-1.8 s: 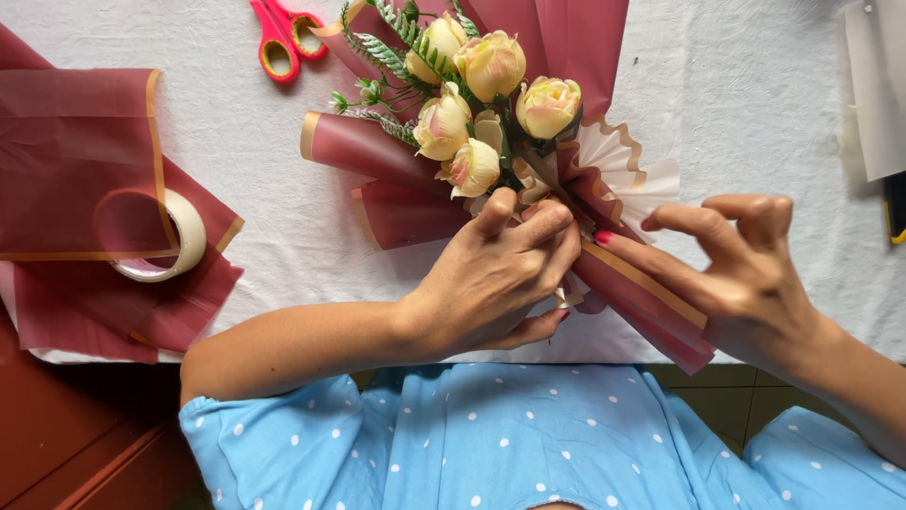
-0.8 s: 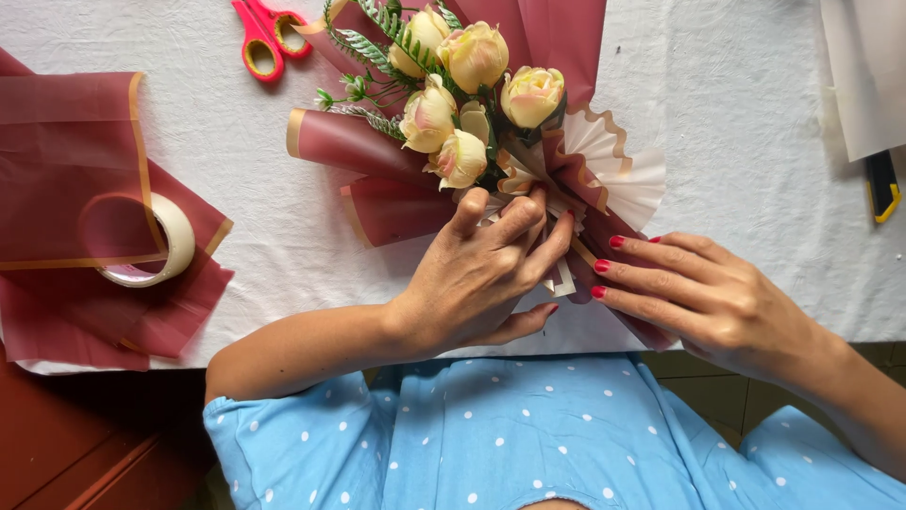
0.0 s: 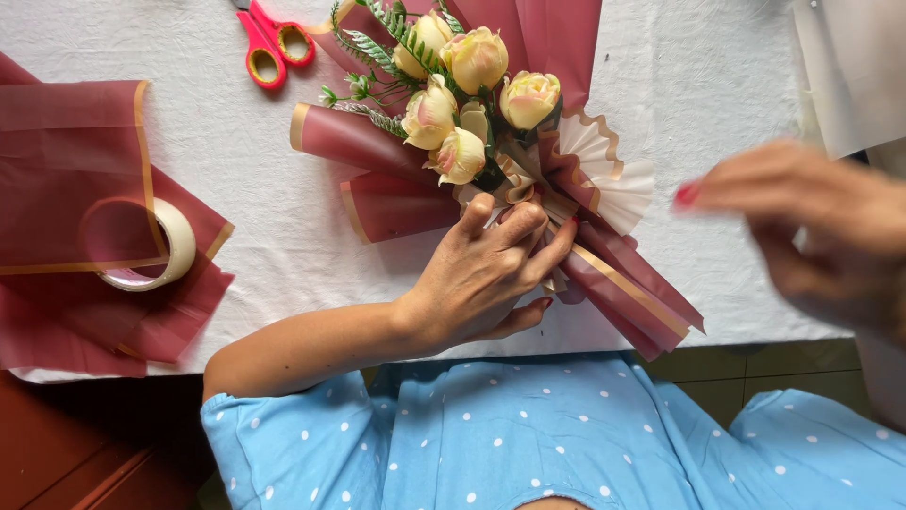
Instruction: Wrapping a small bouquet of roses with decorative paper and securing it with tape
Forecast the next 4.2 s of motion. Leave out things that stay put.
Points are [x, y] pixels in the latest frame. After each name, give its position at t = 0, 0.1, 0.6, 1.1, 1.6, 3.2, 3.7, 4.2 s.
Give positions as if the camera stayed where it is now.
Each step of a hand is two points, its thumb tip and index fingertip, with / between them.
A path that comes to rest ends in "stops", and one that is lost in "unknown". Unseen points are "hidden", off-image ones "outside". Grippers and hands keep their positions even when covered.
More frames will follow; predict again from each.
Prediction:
rose bouquet wrapped in burgundy paper: [495, 153] [496, 149] [488, 145] [485, 136] [492, 142] stops
left hand: [541, 301]/[565, 217] [541, 300]/[567, 215] [547, 282]/[569, 216] [526, 266]/[536, 242] [533, 265]/[538, 241] [513, 291]/[541, 234] [515, 291]/[545, 229] [509, 290]/[542, 224]
right hand: [756, 199]/[689, 204] [792, 115]/[762, 85] [523, 179]/[496, 174] [509, 160]/[501, 154] [597, 244]/[589, 227] unknown

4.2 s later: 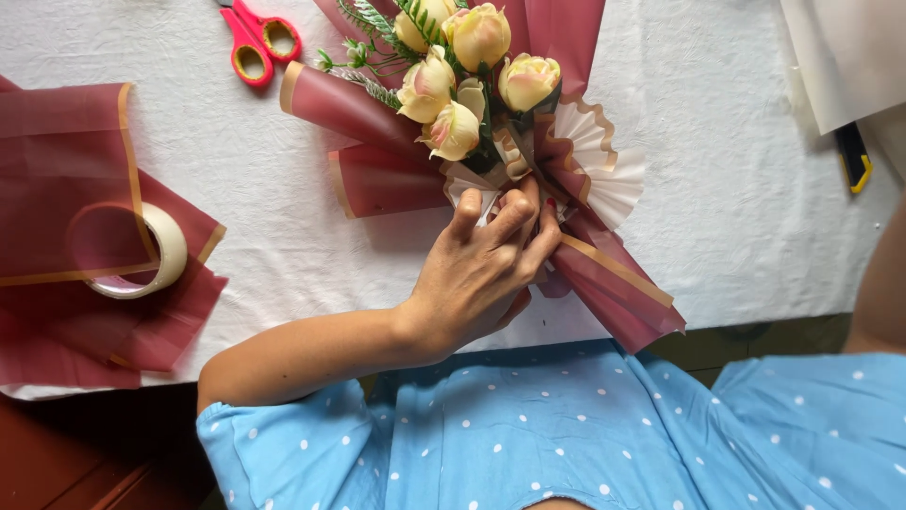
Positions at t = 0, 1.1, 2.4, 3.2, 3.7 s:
right hand: [766, 95]/[727, 101] [602, 188]/[588, 178] [550, 170]/[560, 117] [557, 157]/[638, 41] [557, 159]/[635, 18]

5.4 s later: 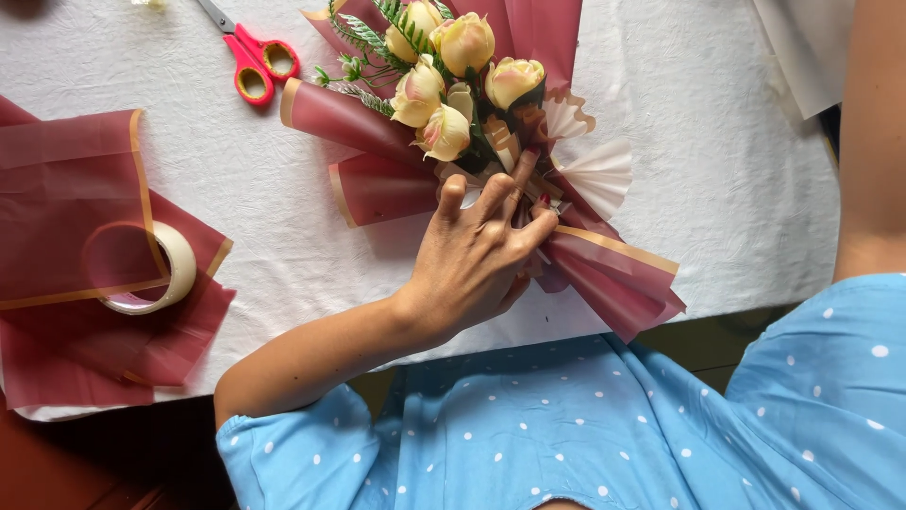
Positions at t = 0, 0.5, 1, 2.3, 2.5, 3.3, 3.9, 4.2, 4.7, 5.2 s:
left hand: [514, 267]/[542, 215] [513, 262]/[538, 217] [504, 260]/[528, 212] [509, 255]/[533, 217] [514, 254]/[531, 215] [504, 254]/[522, 208] [522, 263]/[497, 242] [486, 209]/[486, 210] [520, 245]/[516, 252] [522, 266]/[516, 220]

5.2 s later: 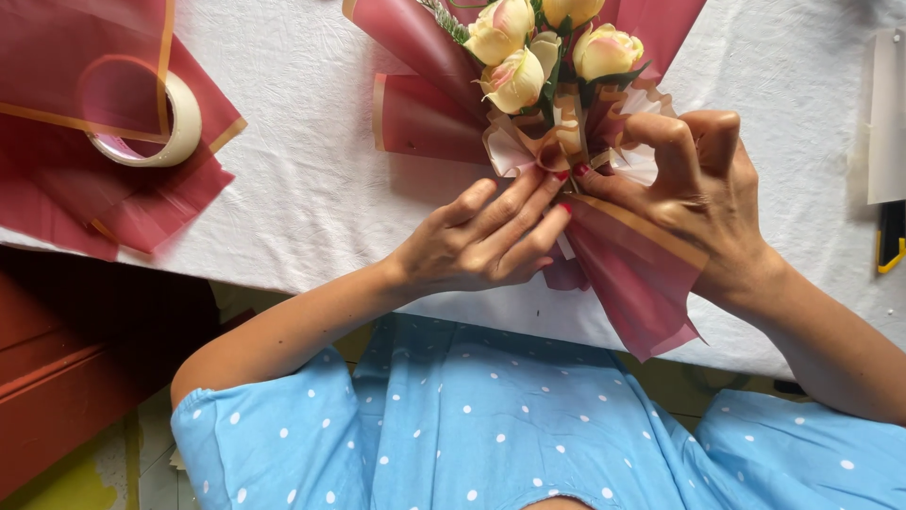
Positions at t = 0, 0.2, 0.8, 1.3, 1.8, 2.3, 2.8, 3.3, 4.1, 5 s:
left hand: [552, 259]/[562, 209] [559, 259]/[552, 189] [571, 226]/[573, 165] [567, 213]/[574, 173] [554, 199]/[584, 174] [545, 198]/[574, 185] [547, 206]/[570, 191] [545, 206]/[564, 193] [542, 201]/[566, 190] [563, 141]/[539, 109]
right hand: [572, 189]/[576, 177] [574, 193]/[575, 183] [578, 180]/[587, 175] [588, 176]/[586, 171] [605, 156]/[600, 175] [627, 185]/[642, 153] [616, 145]/[563, 135] [589, 120]/[539, 87] [630, 181]/[573, 177] [614, 169]/[637, 136]

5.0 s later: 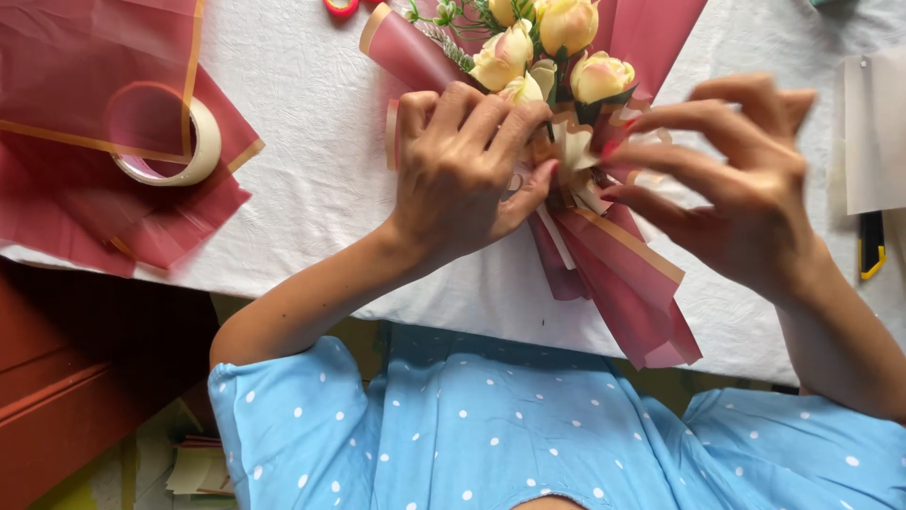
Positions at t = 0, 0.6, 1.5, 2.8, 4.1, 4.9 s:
rose bouquet wrapped in burgundy paper: [559, 119] [547, 117] outside outside outside outside
left hand: [556, 156]/[534, 128] [501, 235]/[472, 177] [646, 23]/outside outside outside [629, 30]/[607, 24]
right hand: [604, 181]/[623, 151] [653, 182]/[645, 142] outside [699, 36]/[727, 33] [828, 48]/outside outside

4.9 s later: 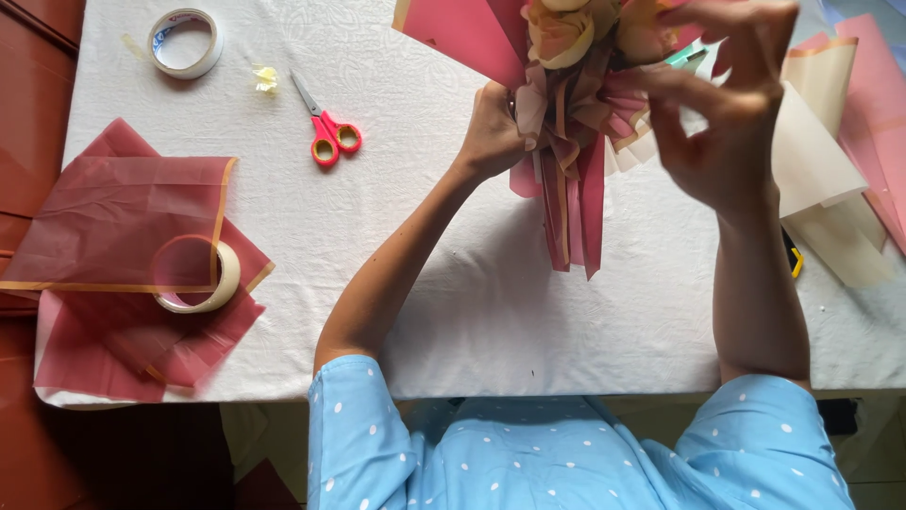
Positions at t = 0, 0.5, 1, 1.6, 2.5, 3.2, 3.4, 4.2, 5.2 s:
rose bouquet wrapped in burgundy paper: [569, 78] [544, 46] [486, 15] [589, 55] [608, 76] [603, 68] [600, 67] [606, 65] [589, 58]
left hand: [538, 132]/[520, 131] [521, 80]/[514, 63] [465, 39]/outside [541, 105]/[536, 83] [558, 126]/[550, 111] [560, 123]/[546, 115] [561, 114]/[552, 98] [561, 107]/[553, 106] [553, 106]/[548, 99]
right hand: [670, 67]/[633, 72] [624, 120]/[611, 91] [613, 86]/[619, 62] [663, 76]/[642, 69] [694, 51]/[752, 43] [721, 71]/[739, 67] [678, 103]/[667, 102] [698, 41]/outside [701, 35]/[718, 10]

